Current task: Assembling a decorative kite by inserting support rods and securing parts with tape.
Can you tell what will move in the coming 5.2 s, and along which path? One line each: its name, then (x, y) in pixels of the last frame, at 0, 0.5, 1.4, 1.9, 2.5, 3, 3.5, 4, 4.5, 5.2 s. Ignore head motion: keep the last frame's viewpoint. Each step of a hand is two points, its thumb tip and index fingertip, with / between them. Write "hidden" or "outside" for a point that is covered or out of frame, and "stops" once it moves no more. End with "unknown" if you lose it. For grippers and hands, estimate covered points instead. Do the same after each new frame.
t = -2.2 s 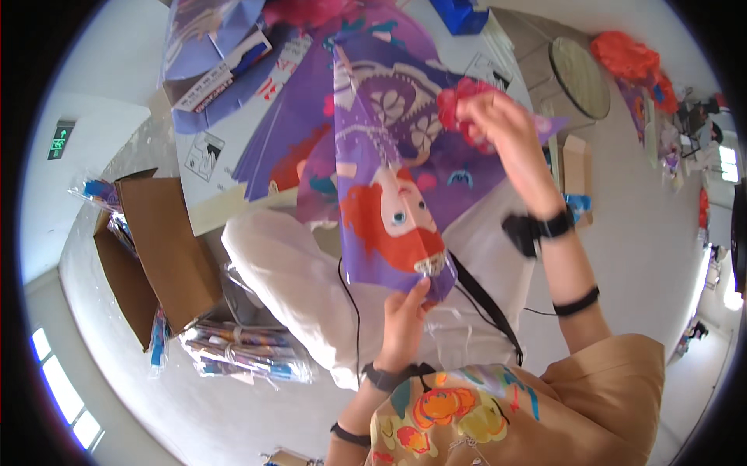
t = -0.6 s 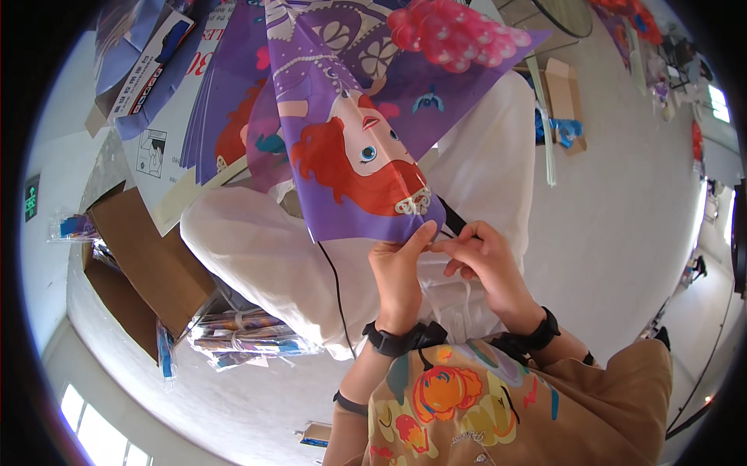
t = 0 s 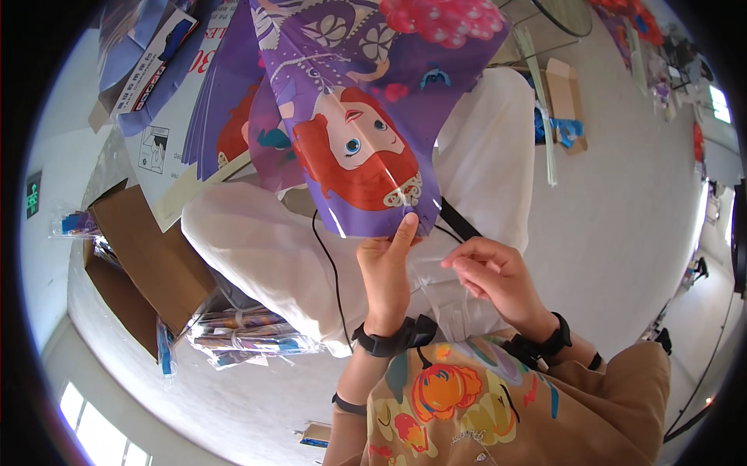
purple princess kite sail: (356, 87) (360, 91) (367, 93) (323, 205) (244, 277) (317, 78) (297, 77) (298, 54) (290, 62) (293, 62)
left hand: (410, 212)/(411, 207) (421, 222)/(413, 206) (422, 231)/(418, 217) (285, 451)/(253, 425) unknown
right hand: (458, 262)/(447, 266) (453, 235)/(437, 257) (450, 229)/(448, 235) (531, 169)/(508, 171) (505, 294)/(432, 317) outside outside outside outside outside

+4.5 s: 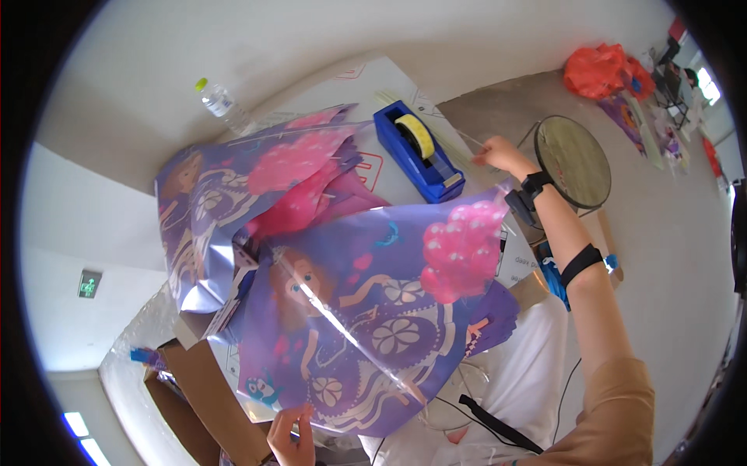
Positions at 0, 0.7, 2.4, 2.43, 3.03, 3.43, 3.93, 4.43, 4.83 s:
thin white support rod: (458, 132) (475, 123) (472, 287) (473, 287) (491, 302) (491, 321) (482, 329) (418, 390) (327, 306)
thin white support rod: (458, 132) (473, 123) (471, 288) (472, 289) (490, 304) (490, 324) (481, 331) (422, 368) (356, 420)
small white plastic connector: hidden hidden hidden hidden hidden hidden (200, 303) (387, 422) (385, 443)
left hand: (301, 415)/(302, 405) (208, 313)/(210, 310) (224, 270)/(219, 256) (223, 267)/(221, 254) (211, 261)/(214, 262) (211, 286)/(212, 287) (211, 302)/(211, 301) (381, 420)/(384, 411) (315, 428)/(320, 424)
right hand: (472, 155)/(479, 155) (484, 150)/(486, 147) (525, 358)/(529, 360) (526, 359)/(530, 361) (537, 378)/(541, 379) (539, 396)/(542, 399) (532, 399)/(534, 402) (408, 428)/(408, 412) (339, 424)/(344, 416)

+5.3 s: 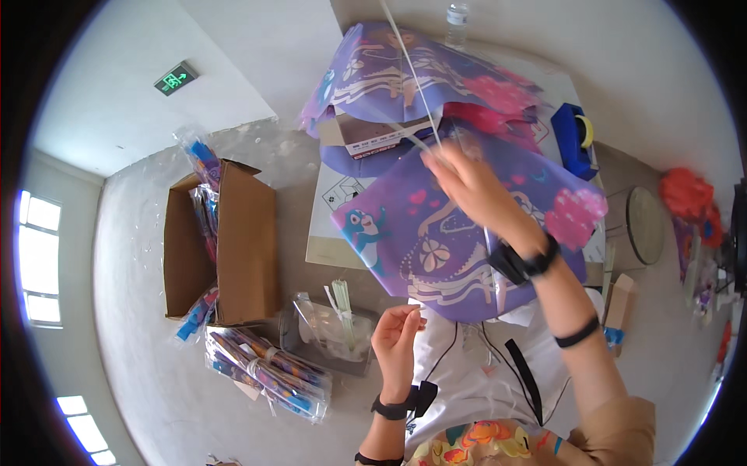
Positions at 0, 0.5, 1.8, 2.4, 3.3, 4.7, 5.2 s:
thin white support rod: (420, 93) (525, 403) (543, 413) (538, 413) (528, 416) (520, 396) (518, 401)
small white plastic connector: (499, 322) (489, 348) (517, 400) hidden hidden hidden hidden
left hand: (415, 312)/(418, 307) (484, 351)/(487, 343) (483, 394)/(491, 388) (481, 390)/(491, 386) (482, 397)/(491, 391) (467, 384)/(467, 365) (460, 386)/(462, 368)
right hand: (438, 173)/(432, 168) (539, 426)/(529, 425) (520, 416)/(518, 413) (520, 414)/(520, 411) (528, 419)/(528, 417) (518, 407)/(516, 409) (518, 403)/(526, 407)

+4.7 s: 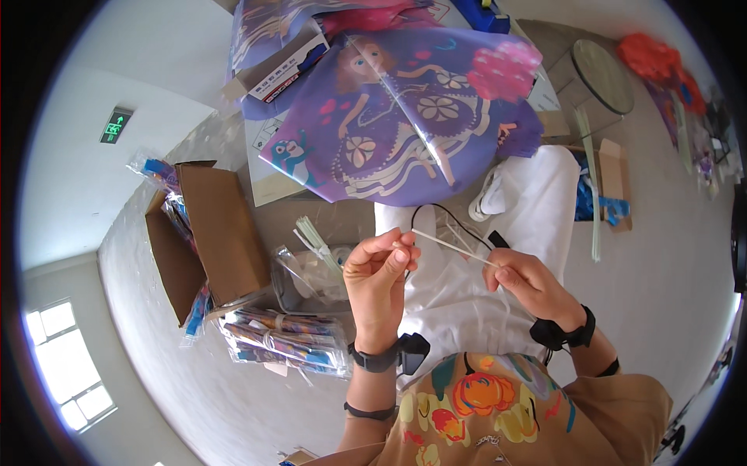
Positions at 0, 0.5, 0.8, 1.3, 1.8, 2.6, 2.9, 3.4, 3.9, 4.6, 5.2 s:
purple princess kite sail: (403, 111) (403, 111) (403, 111) (403, 111) (403, 111) (403, 111) (403, 111) (401, 106) (386, 124) (401, 123) (401, 123)
thin white support rod: (490, 263) (478, 264) (479, 264) (487, 261) (504, 228) (488, 138) (418, 105) (482, 33) (452, 49) (456, 66) (470, 66)
thin white support rod: hidden hidden hidden hidden (514, 210) (488, 137) (393, 93) (442, 24) (413, 42) (455, 45) (455, 45)
left hand: (400, 254)/(391, 231) (382, 254)/(375, 230) (385, 253)/(374, 230) (395, 253)/(383, 233) (398, 230)/(368, 182) (419, 130)/(405, 114) (397, 110)/(382, 98) (416, 155)/(403, 119) (388, 176)/(382, 146) (417, 68)/(409, 67) (437, 57)/(439, 63)
right hand: (491, 277)/(493, 282) (490, 273)/(506, 277) (493, 271)/(507, 276) (504, 268)/(520, 271) (525, 235)/(546, 238) (502, 147)/(520, 151) (411, 104)/(421, 107) (454, 33)/(455, 34) (424, 51)/(425, 52) (448, 67)/(450, 69) (455, 69)/(456, 56)

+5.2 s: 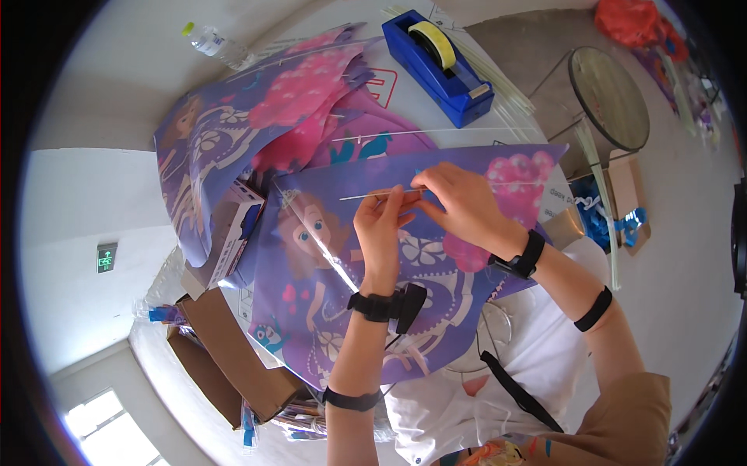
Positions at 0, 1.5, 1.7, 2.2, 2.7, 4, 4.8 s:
thin white support rod: (444, 188) (444, 163) (451, 166) (457, 166) (452, 169) stops
small white plastic connector: hidden (467, 163) (462, 166) (462, 163) (466, 165) (445, 166) (448, 165)
left hand: (396, 186)/(401, 189) (390, 231)/(377, 201) (384, 222)/(371, 197) (379, 218)/(369, 198) (378, 218)/(368, 197) unknown
right hand: (424, 199)/(420, 183) (468, 172)/(471, 160) (462, 175)/(466, 163) (461, 175)/(464, 159) (468, 174)/(469, 166) (449, 174)/(452, 170) (448, 174)/(449, 168)

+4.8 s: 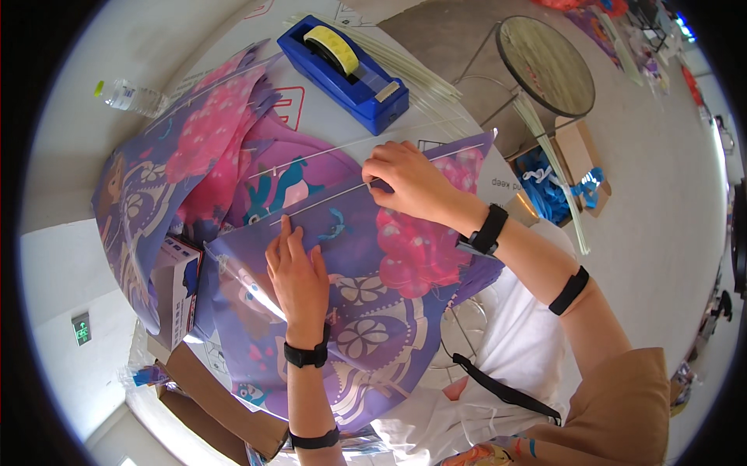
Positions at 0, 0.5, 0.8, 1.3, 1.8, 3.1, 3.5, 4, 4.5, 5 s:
thin white support rod: (379, 179) (378, 180) (376, 179) (376, 180) (375, 180) (387, 209) stops
strip of clear tape: hidden hidden hidden hidden hidden hidden (370, 77) (378, 72) (570, 289) (555, 295)
right hand: (377, 188)/(376, 182) (382, 188)/(382, 180) (379, 187)/(380, 180) (381, 187)/(380, 180) (380, 187)/(379, 179) (377, 170)/(377, 158) (374, 72)/(380, 79) (380, 76)/(390, 85) (577, 302)/(573, 306) (564, 309)/(562, 313)

